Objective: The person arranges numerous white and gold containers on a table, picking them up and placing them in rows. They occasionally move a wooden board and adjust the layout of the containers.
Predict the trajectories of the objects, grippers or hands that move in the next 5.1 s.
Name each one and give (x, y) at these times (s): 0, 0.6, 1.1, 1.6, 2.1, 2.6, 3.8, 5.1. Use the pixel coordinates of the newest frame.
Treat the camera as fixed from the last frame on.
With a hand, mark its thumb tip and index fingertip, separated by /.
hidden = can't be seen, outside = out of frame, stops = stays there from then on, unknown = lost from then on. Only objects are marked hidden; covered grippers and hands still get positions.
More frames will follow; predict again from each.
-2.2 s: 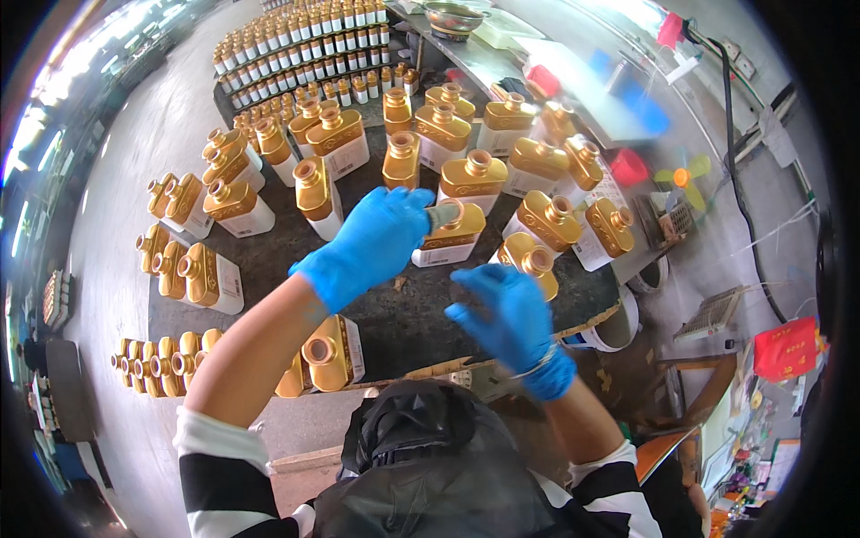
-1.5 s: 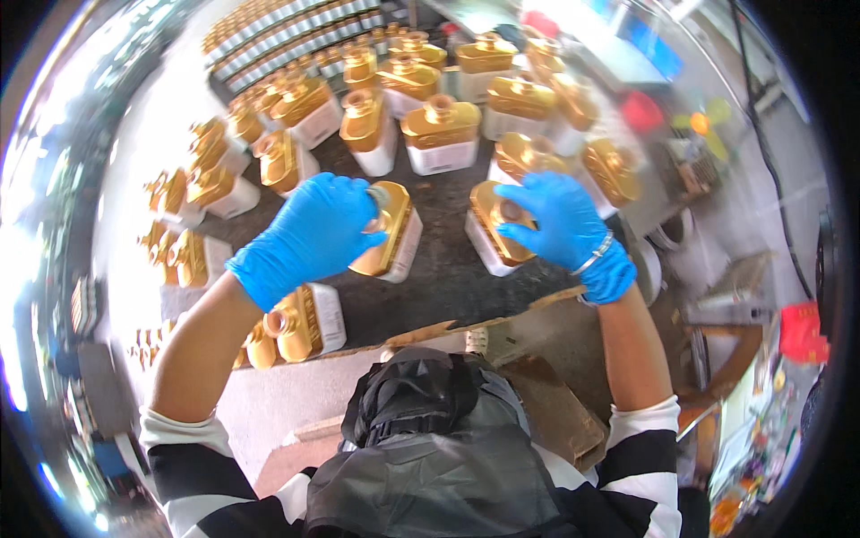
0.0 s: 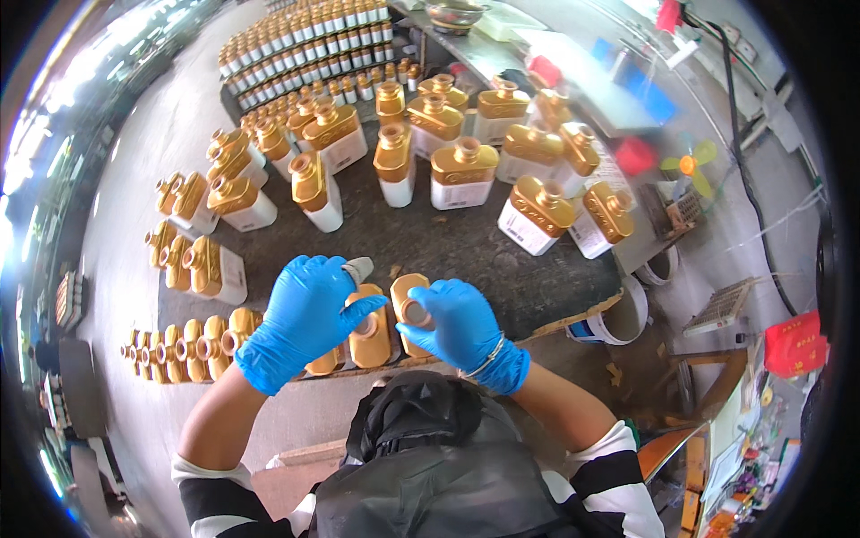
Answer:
white and gold bottle: (535, 215) (549, 222) (540, 244) (470, 305) (458, 309) (463, 309) (459, 301) (459, 301)
white and gold bottle: (601, 219) (598, 215) (600, 217) (559, 259) (510, 295) (507, 292) stops
white and gold bottle: (464, 175) (464, 175) (464, 175) (464, 175) (464, 175) (464, 175) (475, 182) (539, 287)
white and gold bottle: (529, 155) (529, 155) (529, 155) (529, 155) (529, 155) (529, 155) (524, 156) (583, 258)
left hand: (379, 303)/(360, 277) (557, 202)/(535, 197) (540, 232)/(522, 222) (474, 319)/(455, 312) (459, 324)/(443, 311) (470, 322)/(452, 301) (476, 154)/(455, 156) (552, 301)/(533, 283)
right hand: (404, 328)/(414, 298) (611, 207)/(619, 188) (611, 211)/(608, 188) (568, 264)/(567, 242) (505, 310)/(509, 277) (500, 304)/(505, 272) (526, 144)/(514, 128) (578, 266)/(588, 250)

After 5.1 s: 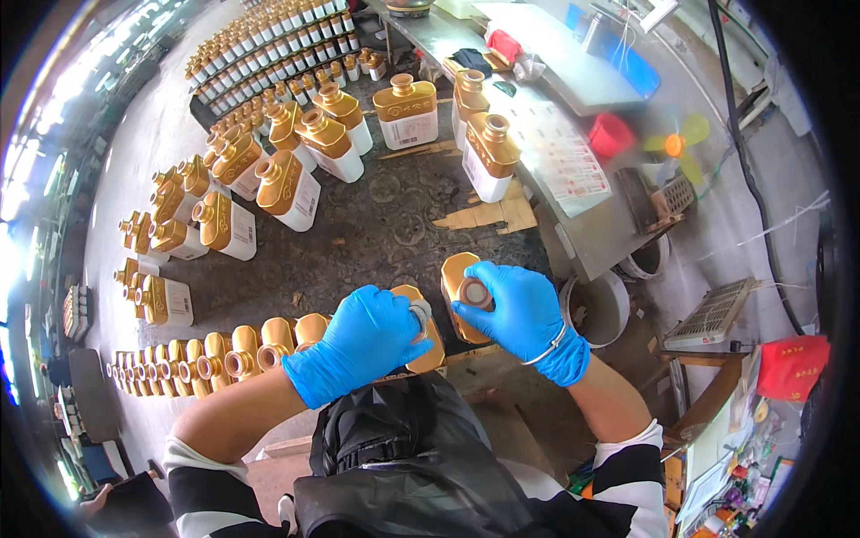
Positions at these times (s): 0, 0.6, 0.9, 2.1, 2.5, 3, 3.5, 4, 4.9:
white and gold bottle: (490, 157) (490, 157) (489, 154) (539, 268) (533, 290) stops
left hand: (427, 346)/(407, 323) (421, 352)/(406, 326) (420, 350)/(398, 328) (311, 342)/(297, 319) (305, 357)/(290, 334) (233, 374)/(224, 362) (187, 418)/(184, 412) (169, 427)/(162, 421) (183, 489)/(172, 482)
right hand: (458, 308)/(475, 286) (484, 247)/(508, 204) (481, 143)/(493, 113) (544, 262)/(554, 241) (537, 302)/(550, 266) (436, 377)/(445, 297) (312, 420)/(298, 343) (241, 415)/(221, 357) (175, 411)/(151, 367)

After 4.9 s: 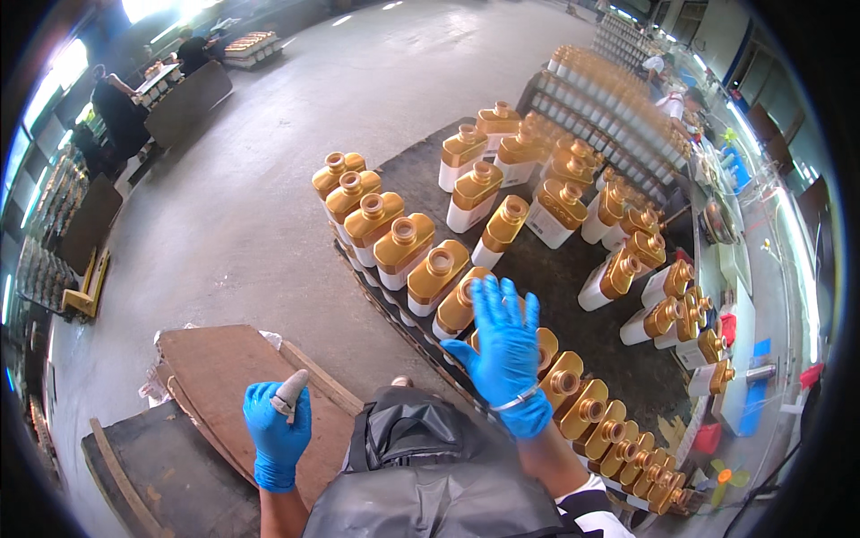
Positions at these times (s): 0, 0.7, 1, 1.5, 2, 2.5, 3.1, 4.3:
left hand: (302, 391)/(304, 376) (261, 306)/(261, 289) (253, 263)/(257, 249) (246, 250)/(248, 233) (227, 210)/(229, 202) (232, 151)/(237, 143) (314, 87)/(320, 86) (502, 116)/(521, 117)
right hand: (443, 342)/(482, 281) (423, 317)/(446, 259) (383, 277)/(414, 224) (349, 244)/(384, 200) (257, 157)/(274, 145) (245, 151)/(262, 139) (317, 112)/(334, 112) (470, 147)/(486, 154)

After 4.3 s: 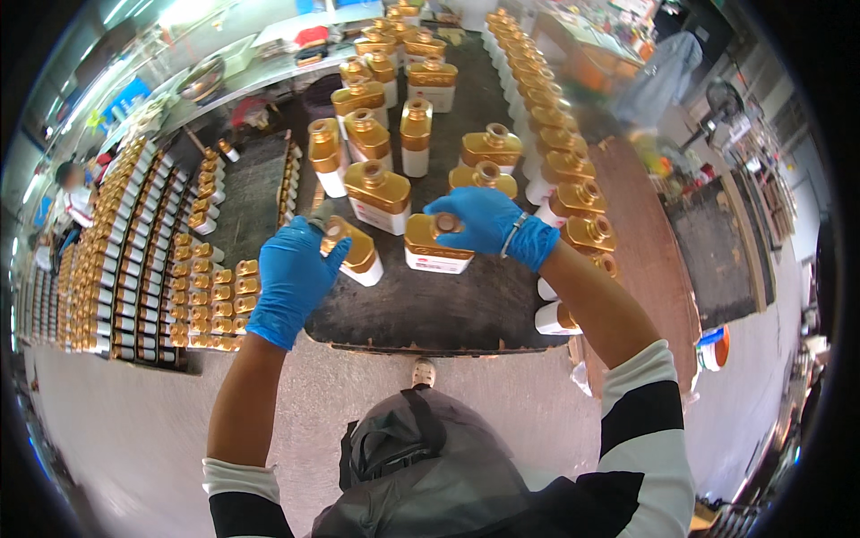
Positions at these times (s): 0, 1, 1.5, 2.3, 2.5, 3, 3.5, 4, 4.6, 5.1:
white and gold bottle: (352, 252) (361, 254) (421, 285) (453, 318) (460, 315) (449, 313) stops
white and gold bottle: (438, 242) (465, 268) (507, 302) (522, 313) (527, 310) stops
white and gold bottle: (378, 196) (378, 196) (378, 196) (378, 196) (378, 196) (403, 199) (389, 206) (358, 283) (354, 306) (347, 304)
white and gold bottle: (484, 184) (484, 184) (484, 184) (484, 184) (484, 184) (484, 184) (475, 197) (475, 198) (495, 241) (507, 260)
left hand: (341, 241)/(326, 216) (359, 248)/(358, 227) (407, 294)/(418, 274) (434, 316)/(441, 298) (442, 315)/(449, 296) (411, 218)/(424, 191) (374, 195)/(377, 180) (347, 290)/(346, 269) (337, 318)/(338, 292) (328, 307)/(318, 258)
right hand: (442, 237)/(432, 217) (465, 270)/(465, 243) (508, 295)/(533, 291) (530, 299)/(552, 309) (527, 298)/(550, 306) (517, 215)/(534, 203) (482, 183)/(494, 170) (482, 184)/(499, 170) (500, 230)/(520, 218) (514, 256)/(534, 243)

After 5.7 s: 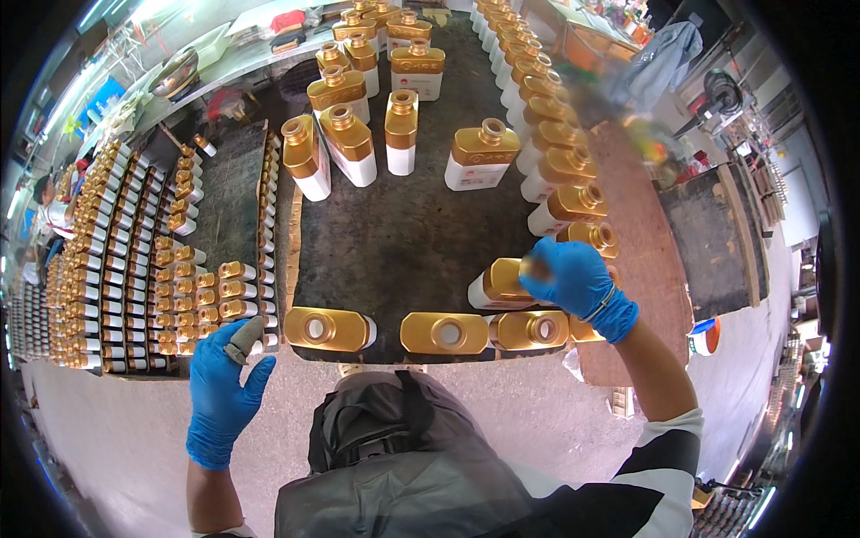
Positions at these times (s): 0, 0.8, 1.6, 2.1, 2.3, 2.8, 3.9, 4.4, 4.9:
white and gold bottle: (508, 284) (528, 287) (515, 248) stops
white and gold bottle: (481, 156) (481, 156) (481, 156) (476, 151) (480, 159) (483, 171) (518, 226) (492, 176) (492, 176)
white and gold bottle: (348, 144) (348, 144) (348, 144) (354, 146) (357, 142) (377, 181) (505, 199) (492, 150) (492, 150)
left hand: (272, 360)/(257, 322) (192, 301)/(192, 286) (346, 112)/(350, 95) (362, 148)/(356, 137) (363, 144)/(360, 133) (385, 180)/(389, 166) (527, 202)/(537, 200) (527, 145)/(543, 139) (299, 159)/(324, 131)
right hand: (524, 279)/(545, 264) (567, 294)/(600, 271) (574, 247)/(593, 240) (492, 147)/(513, 154) (495, 147)/(514, 157) (509, 166)/(531, 183) (531, 241)/(551, 254) (518, 214)/(548, 219) (400, 125)/(413, 105)

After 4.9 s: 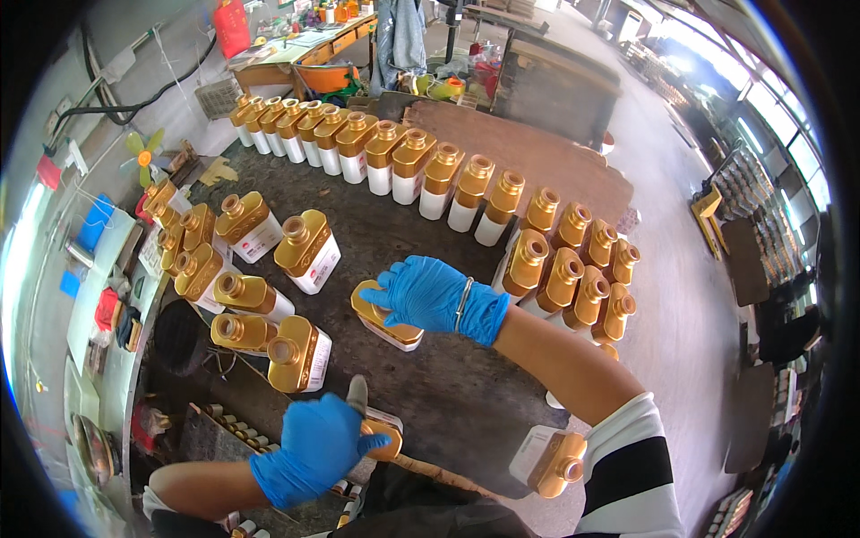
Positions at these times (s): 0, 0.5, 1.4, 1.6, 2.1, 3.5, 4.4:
white and gold bottle: (386, 316) (426, 294) (488, 253) stops
white and gold bottle: (372, 437) (361, 415) (453, 240) stops
white and gold bottle: (298, 354) (298, 354) (298, 354) (298, 354) (298, 354) (432, 378) (559, 363)
white and gold bottle: (242, 332) (242, 332) hidden hidden hidden (307, 373) (517, 359)
left hand: (384, 443)/(351, 400) (374, 425)/(357, 404) (452, 215)/(455, 212) (451, 213)/(454, 211) (458, 218)/(463, 210) (312, 370)/(295, 351) (532, 345)/(538, 326)
right hand: (390, 319)/(369, 291) (428, 286)/(437, 268) (491, 237)/(501, 235) (490, 235)/(500, 233) (491, 235)/(510, 222) (423, 375)/(449, 363) (564, 362)/(579, 357)

